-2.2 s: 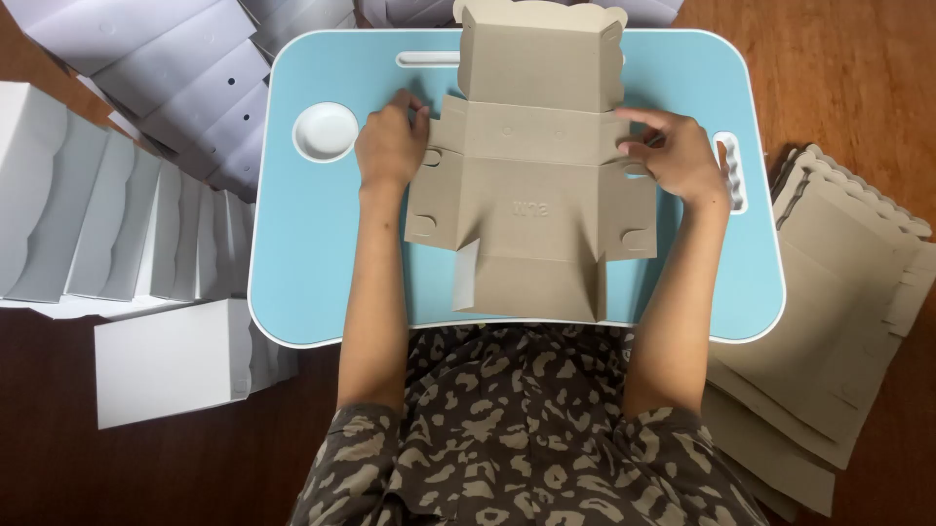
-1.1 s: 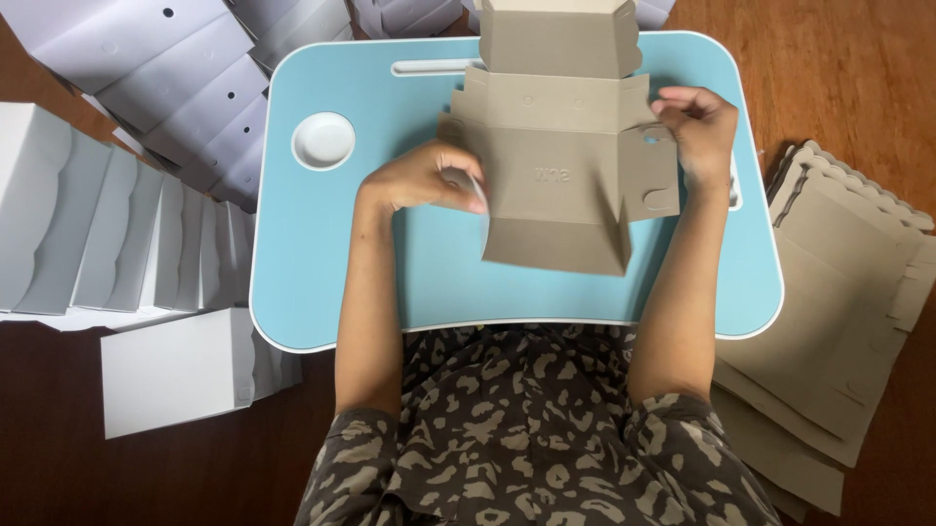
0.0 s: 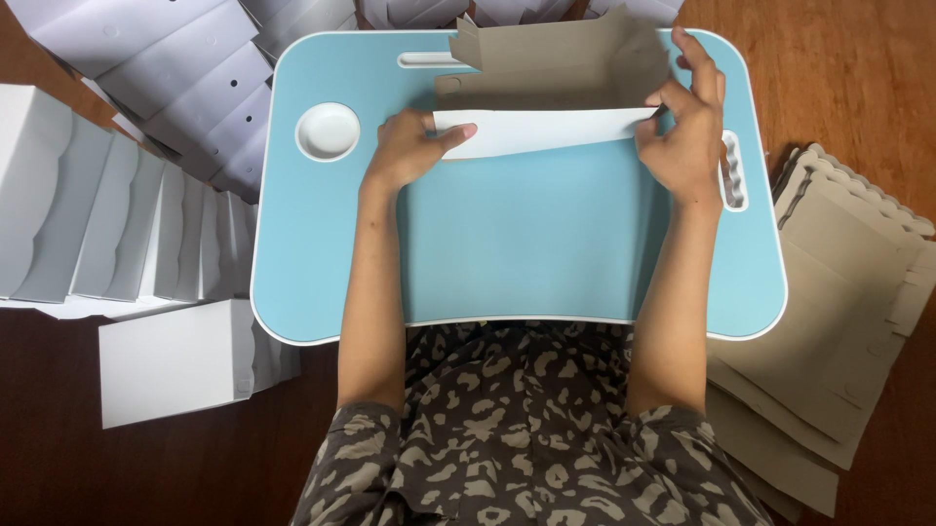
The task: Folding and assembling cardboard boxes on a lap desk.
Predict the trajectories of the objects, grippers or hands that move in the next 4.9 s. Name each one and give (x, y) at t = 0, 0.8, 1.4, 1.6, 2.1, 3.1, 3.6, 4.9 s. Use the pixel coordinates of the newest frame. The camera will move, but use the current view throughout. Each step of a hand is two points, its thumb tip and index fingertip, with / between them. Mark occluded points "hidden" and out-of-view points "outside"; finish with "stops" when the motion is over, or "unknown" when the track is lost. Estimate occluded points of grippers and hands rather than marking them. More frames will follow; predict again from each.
brown and white cardboard box blank: (547, 99) (542, 100) (553, 98) (549, 101) (536, 114) (567, 141) (563, 142) (572, 114)
left hand: (475, 126)/(458, 152) (458, 111)/(418, 130) (506, 132)/(504, 94) (505, 135)/(499, 102) (481, 113)/(473, 119) (444, 86)/(460, 133) (527, 157)/(514, 105) (464, 103)/(443, 74)
right hand: (661, 120)/(652, 112) (616, 107)/(614, 101) (601, 123)/(581, 92) (527, 164)/(540, 104) (535, 201)/(528, 160) (559, 127)/(592, 148) (555, 120)/(574, 121) (637, 104)/(674, 80)

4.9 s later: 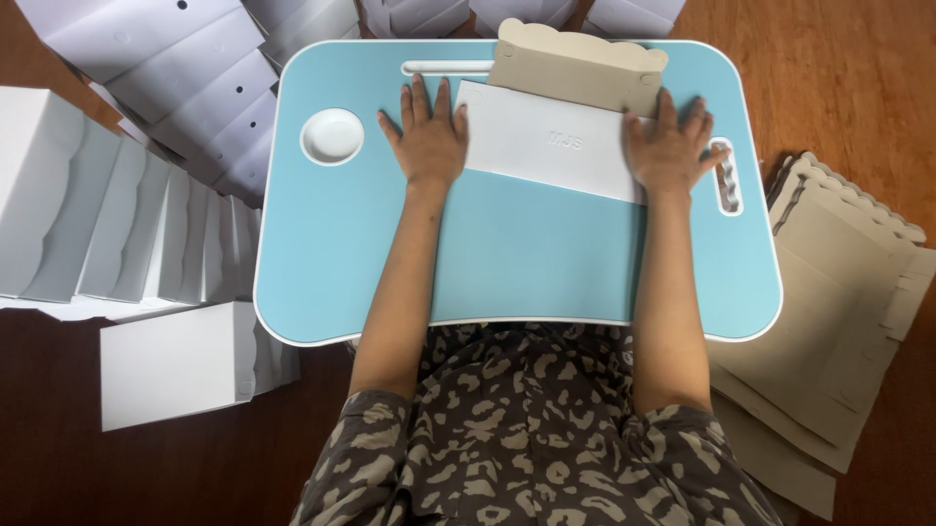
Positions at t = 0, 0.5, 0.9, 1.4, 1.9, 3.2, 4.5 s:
brown and white cardboard box blank: (567, 120) (557, 102) (546, 92) (527, 131) (546, 137) (595, 116) (548, 74)
left hand: (462, 108)/(442, 80) (440, 113)/(435, 81) (411, 93)/(402, 70) (396, 64)/(402, 54) (438, 96)/(410, 33) (553, 218)/(541, 186) (488, 119)/(489, 114)
right hand: (631, 110)/(666, 88) (658, 94)/(676, 109) (691, 83)/(681, 113) (508, 195)/(471, 184) (529, 154)/(503, 127) (571, 118)/(570, 91) (508, 204)/(514, 178)

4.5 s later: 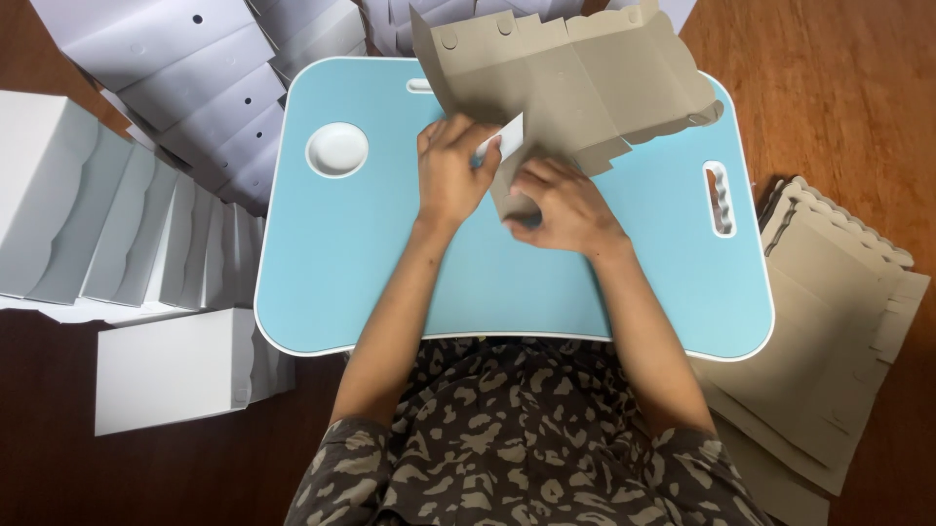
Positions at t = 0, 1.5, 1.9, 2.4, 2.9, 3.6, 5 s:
brown and white cardboard box blank: (553, 99) (530, 187) (527, 181) (541, 189) (560, 212) stops
left hand: (495, 140)/(496, 135) (484, 269)/(502, 249) (492, 262)/(515, 246) (514, 299)/(544, 278) (491, 333)/(528, 305) (487, 330)/(521, 312) (503, 327)/(516, 304)
right hand: (512, 222)/(518, 196) (510, 338)/(509, 311) (512, 320)/(517, 299) (532, 309)/(529, 317) (512, 337)/(515, 350) (505, 338)/(509, 349) (530, 307)/(524, 302)

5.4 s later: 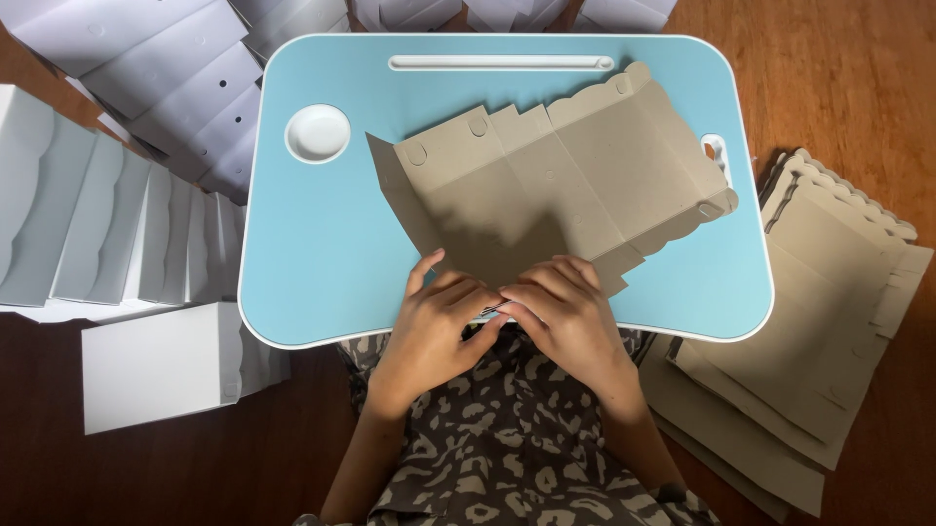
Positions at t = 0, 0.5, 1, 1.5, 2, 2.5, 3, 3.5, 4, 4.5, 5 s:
brown and white cardboard box blank: (547, 187) (553, 198) (564, 202) (565, 186) (564, 185) (546, 186) (532, 194) (523, 194) (499, 193) (457, 197) (463, 202)
left hand: (504, 316)/(501, 306) (467, 313)/(468, 309) (466, 316)/(470, 316) (496, 312)/(494, 310) (547, 285)/(557, 270) (546, 274)/(548, 273) (562, 284)/(564, 285) (542, 304)/(547, 301) (496, 292)/(508, 291) (483, 297)/(505, 254) (507, 291)/(513, 287)
right hand: (503, 299)/(505, 297) (646, 288)/(632, 263) (621, 263)/(640, 247) (591, 292)/(565, 293) (575, 282)/(566, 287) (571, 284)/(570, 292) (577, 275)/(576, 287) (595, 286)/(564, 286) (600, 288)/(585, 253) (581, 291)/(573, 279) (603, 269)/(606, 255)

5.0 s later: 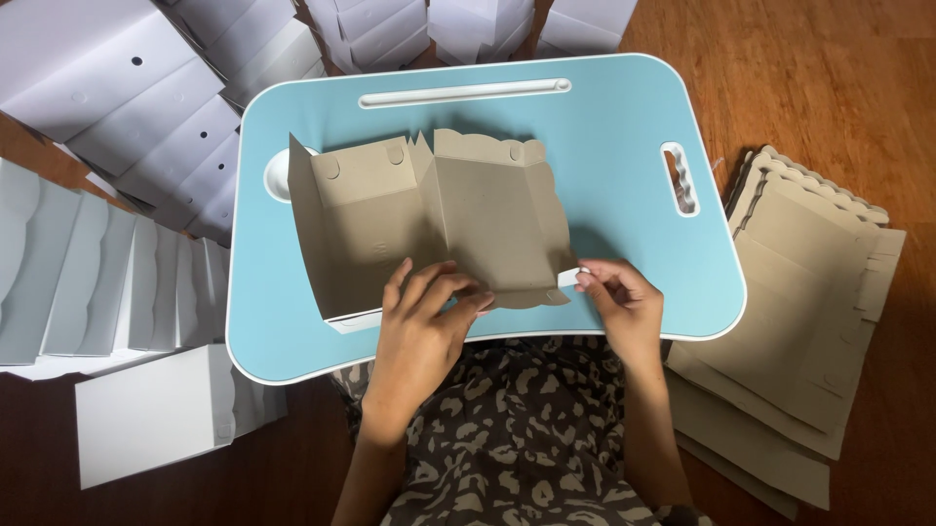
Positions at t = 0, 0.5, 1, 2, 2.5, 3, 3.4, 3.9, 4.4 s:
brown and white cardboard box blank: (436, 225) (431, 230) (416, 233) (412, 222) (409, 227) (509, 256) (532, 223) (549, 199) (540, 195)
left hand: (483, 306)/(488, 302) (510, 298)/(501, 295) (523, 293)/(532, 287) (525, 317)/(536, 284) (501, 310)/(518, 305) (465, 385)/(476, 398) (344, 276)/(361, 260) (507, 329)/(502, 318) (483, 325)/(475, 328)
right hand: (578, 277)/(580, 263) (557, 288)/(554, 285) (545, 297)/(541, 306) (542, 284)/(540, 292) (528, 310)/(535, 299) (640, 289)/(636, 255) (567, 285)/(564, 285) (517, 297)/(507, 297) (505, 307)/(500, 310)

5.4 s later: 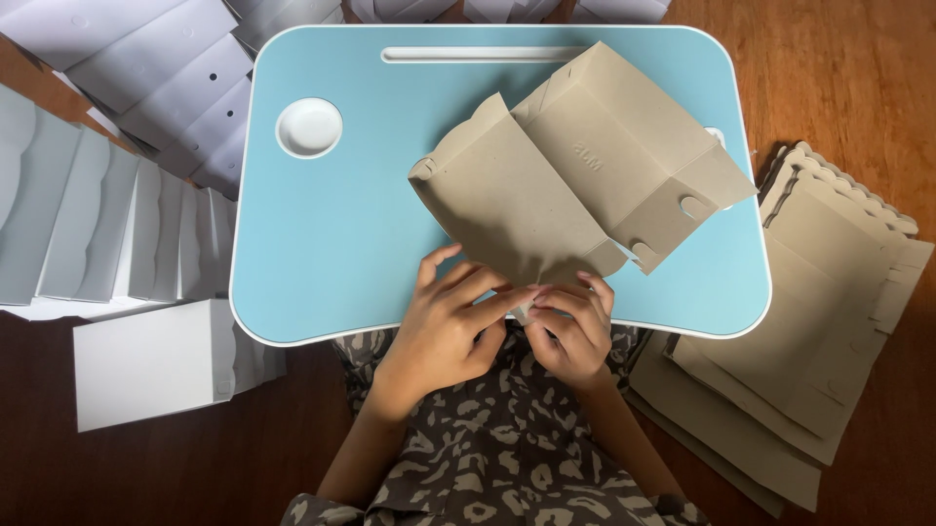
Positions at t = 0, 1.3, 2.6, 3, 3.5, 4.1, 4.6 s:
brown and white cardboard box blank: (570, 178) (566, 184) (514, 187) (477, 185) (481, 181) (481, 179) (469, 169)
left hand: (496, 305)/(534, 290) (499, 305)/(509, 296) (407, 272)/(411, 267) (417, 280)/(450, 250) (454, 278)/(453, 268) (452, 272)/(455, 248) (461, 252)/(459, 250)
right hand: (541, 296)/(529, 314) (516, 299)/(505, 288) (561, 300)/(567, 253) (676, 279)/(629, 253) (633, 268)/(619, 264) (591, 247)/(606, 238) (520, 276)/(505, 261)

